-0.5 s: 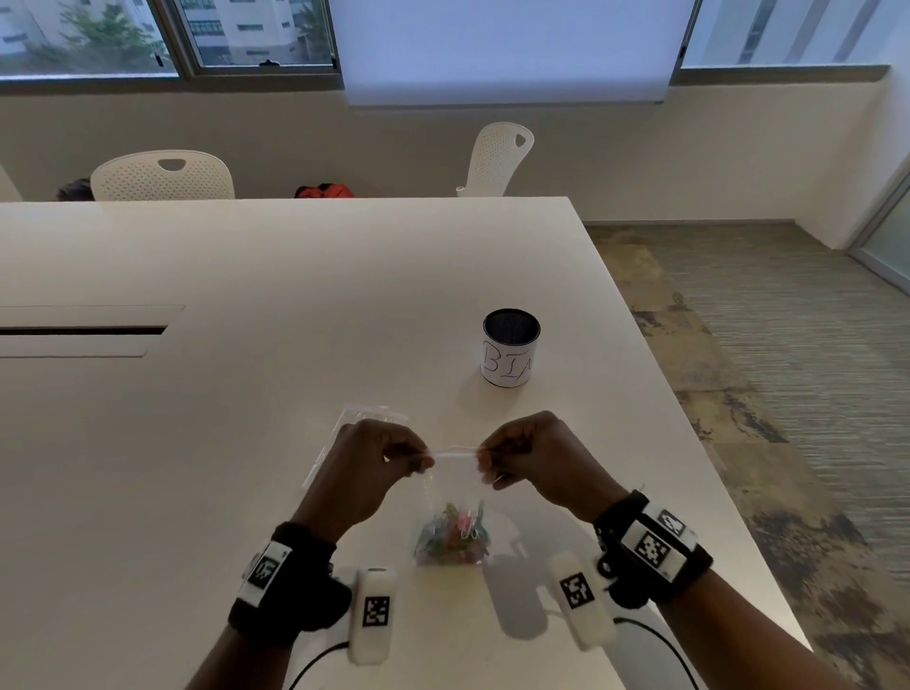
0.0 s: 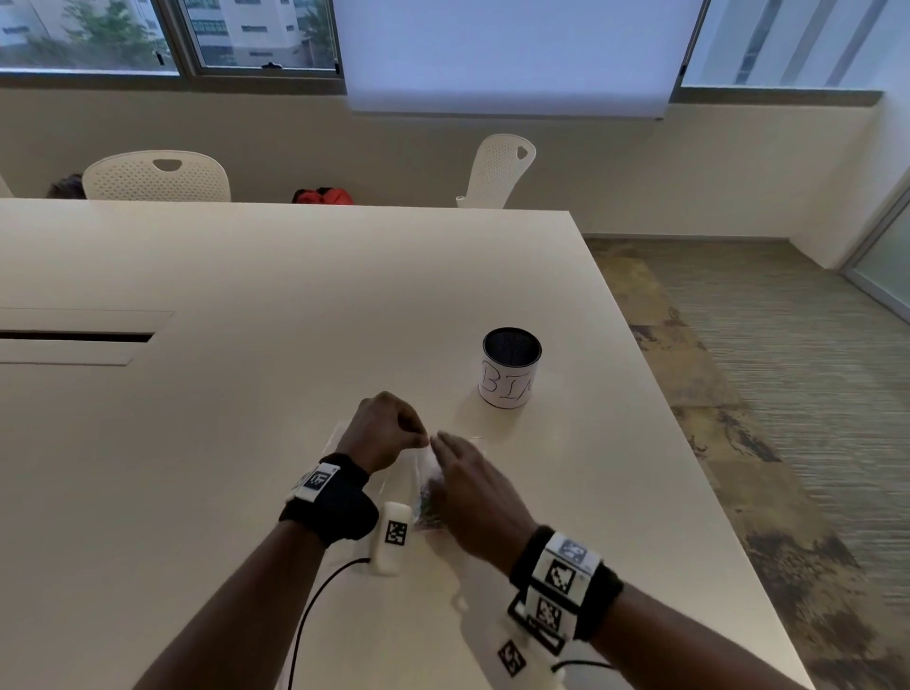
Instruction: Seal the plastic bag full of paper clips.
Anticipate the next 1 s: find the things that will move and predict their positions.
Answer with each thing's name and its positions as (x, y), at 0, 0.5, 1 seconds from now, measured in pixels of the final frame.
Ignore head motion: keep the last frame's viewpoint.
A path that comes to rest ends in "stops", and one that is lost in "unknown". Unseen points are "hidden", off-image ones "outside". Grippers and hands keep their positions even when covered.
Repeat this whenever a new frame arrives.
clear plastic bag of colorful paper clips: (428, 488) (436, 468) hidden

